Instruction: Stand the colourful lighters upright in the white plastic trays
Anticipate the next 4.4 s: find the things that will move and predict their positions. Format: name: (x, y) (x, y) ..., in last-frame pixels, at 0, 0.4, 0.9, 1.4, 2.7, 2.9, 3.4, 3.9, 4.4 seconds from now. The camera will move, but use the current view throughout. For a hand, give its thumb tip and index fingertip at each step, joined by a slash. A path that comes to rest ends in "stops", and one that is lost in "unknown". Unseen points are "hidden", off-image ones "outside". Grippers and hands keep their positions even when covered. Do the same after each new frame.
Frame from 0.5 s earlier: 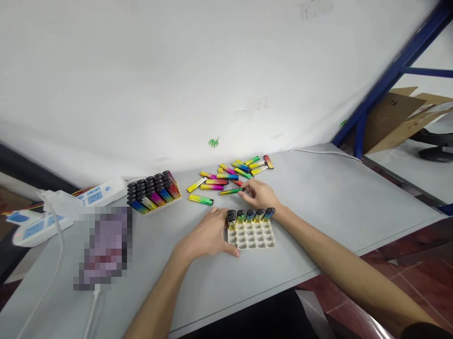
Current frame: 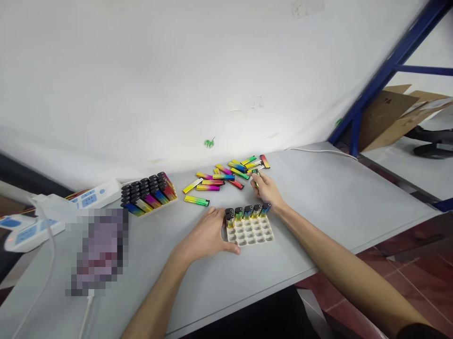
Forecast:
white plastic tray: (251, 232) (251, 232) (251, 232) (251, 232) (249, 234) (249, 235) (244, 238) (252, 232) (253, 231)
green and yellow lighter: (256, 181) (260, 179) (262, 179) (261, 180) (248, 221) (249, 224) (240, 221) hidden hidden
left hand: (244, 255)/(232, 226) (244, 256)/(232, 226) (244, 254)/(232, 226) (244, 255)/(233, 226) (239, 230)/(229, 228) (239, 230)/(230, 228) (243, 230)/(230, 230) (243, 229)/(239, 211) (244, 232)/(236, 215)
right hand: (252, 172)/(249, 178) (260, 166)/(259, 185) (262, 167)/(262, 185) (261, 168)/(261, 185) (256, 227)/(250, 218) (257, 229)/(249, 219) (246, 227)/(239, 220) (219, 200)/(217, 199) (204, 206)/(209, 198)

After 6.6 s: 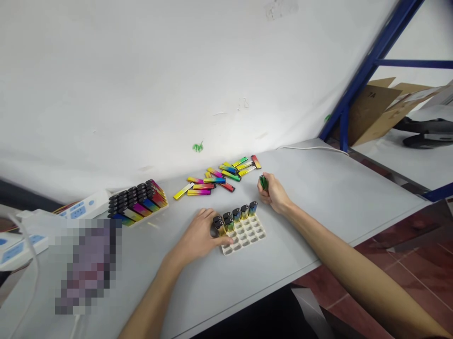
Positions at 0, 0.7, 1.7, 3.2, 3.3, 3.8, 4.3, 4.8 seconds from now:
green and yellow lighter: (264, 184) (254, 186) (234, 216) (230, 218) stops
red and yellow lighter: (227, 186) (227, 186) (227, 186) (253, 184) stops
left hand: (236, 240)/(222, 226) (230, 230)/(213, 226) (229, 232)/(215, 226) (224, 236)/(212, 225) (224, 235)/(213, 223) (226, 237)/(214, 224) (227, 237)/(215, 221) (226, 237)/(213, 226)
right hand: (262, 173)/(263, 189) (254, 178)/(257, 181) (236, 219)/(237, 212) (250, 175)/(249, 176) (249, 176)/(251, 173) (252, 175)/(259, 191) (254, 172)/(258, 191) (254, 172)/(248, 187)

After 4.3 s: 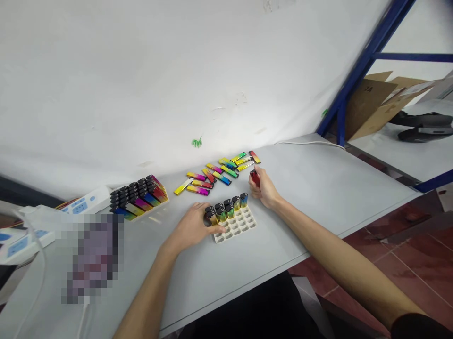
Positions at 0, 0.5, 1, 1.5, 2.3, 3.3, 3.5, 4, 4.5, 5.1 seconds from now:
white plastic tray: (234, 224) (234, 224) (231, 213) (231, 213) (231, 213) (231, 226) stops
red and yellow lighter: (255, 177) (252, 176) (250, 177) (238, 193) (237, 207) stops
blue and yellow lighter: (222, 178) (222, 178) (222, 178) (222, 178) (222, 178) (235, 182) (236, 181) (253, 174) (254, 180) (256, 180)
left hand: (227, 229)/(214, 214) (226, 229)/(213, 219) (222, 217)/(208, 214) (221, 216)/(208, 214) (221, 217)/(210, 214) (225, 226)/(215, 219) stops
right hand: (252, 166)/(256, 184) (252, 166)/(246, 181) (251, 176)/(251, 171) (237, 201)/(237, 193) (240, 188)/(241, 189) (241, 187)/(244, 182) (243, 186)/(244, 183) (252, 167)/(253, 171) (252, 168)/(254, 187) (253, 168)/(257, 186)

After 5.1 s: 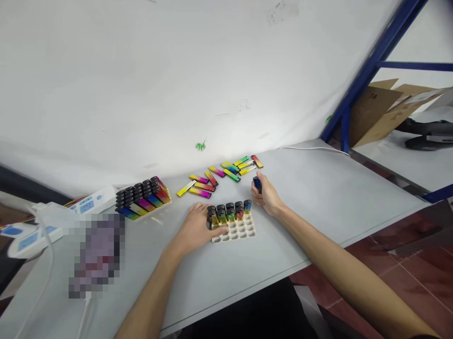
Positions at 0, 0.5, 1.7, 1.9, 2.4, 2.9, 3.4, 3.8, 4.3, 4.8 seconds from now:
blue and yellow lighter: (258, 185) (254, 186) (247, 205) stops
silver and yellow lighter: (248, 169) (248, 169) (248, 169) (246, 171) (255, 179) (252, 176) (257, 176) (260, 176) (259, 176) (267, 196)
left hand: (228, 228)/(216, 224) (228, 228)/(214, 225) (228, 225)/(218, 218) (228, 225)/(218, 218) (229, 224)/(217, 223) (229, 224)/(220, 219) (229, 224)/(219, 220) (229, 224)/(219, 221) (225, 228)/(211, 223) (214, 225)/(208, 225)
right hand: (255, 173)/(259, 191) (254, 172)/(248, 185) (260, 179)/(254, 195) (250, 173)/(250, 168) (253, 182)/(251, 176) (246, 179)/(250, 174) (257, 167)/(258, 185) (259, 168)/(260, 183) (259, 169)/(259, 184) (261, 198)/(264, 196)

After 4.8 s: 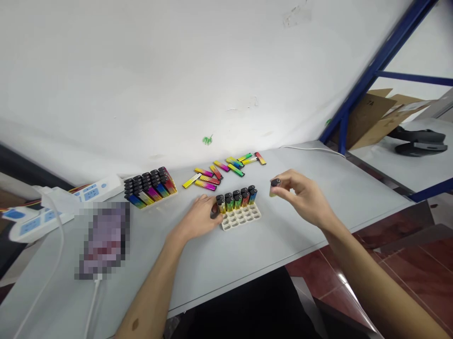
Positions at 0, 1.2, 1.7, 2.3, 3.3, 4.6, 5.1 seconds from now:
silver and yellow lighter: (275, 186) (223, 210) stops
red and yellow lighter: (260, 158) (258, 157) (264, 164) (264, 163) (260, 173) (257, 174) (248, 199)
right hand: (270, 188)/(271, 187) (260, 161)/(258, 161) (264, 166)/(270, 163) (259, 169)/(260, 165) (258, 165)/(260, 175) (254, 168)/(255, 173) (247, 204)/(249, 196)

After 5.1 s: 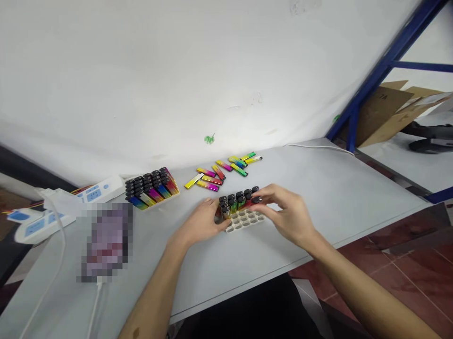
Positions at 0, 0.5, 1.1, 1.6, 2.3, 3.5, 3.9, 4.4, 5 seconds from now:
red and yellow lighter: (252, 202) (235, 212) stops
silver and yellow lighter: (254, 160) (254, 160) (254, 160) (252, 161) (265, 168) (269, 174) (269, 173) (259, 204) (244, 210)
left hand: (230, 220)/(221, 218) (234, 221)/(223, 214) (238, 219)/(227, 207) stops
right hand: (252, 207)/(253, 198) (234, 215)/(235, 210) (256, 174)/(262, 191) (256, 164)/(255, 158) (264, 173)/(263, 169) (268, 163)/(270, 178) (266, 165)/(263, 168) (257, 209)/(258, 197) (244, 212)/(247, 205)

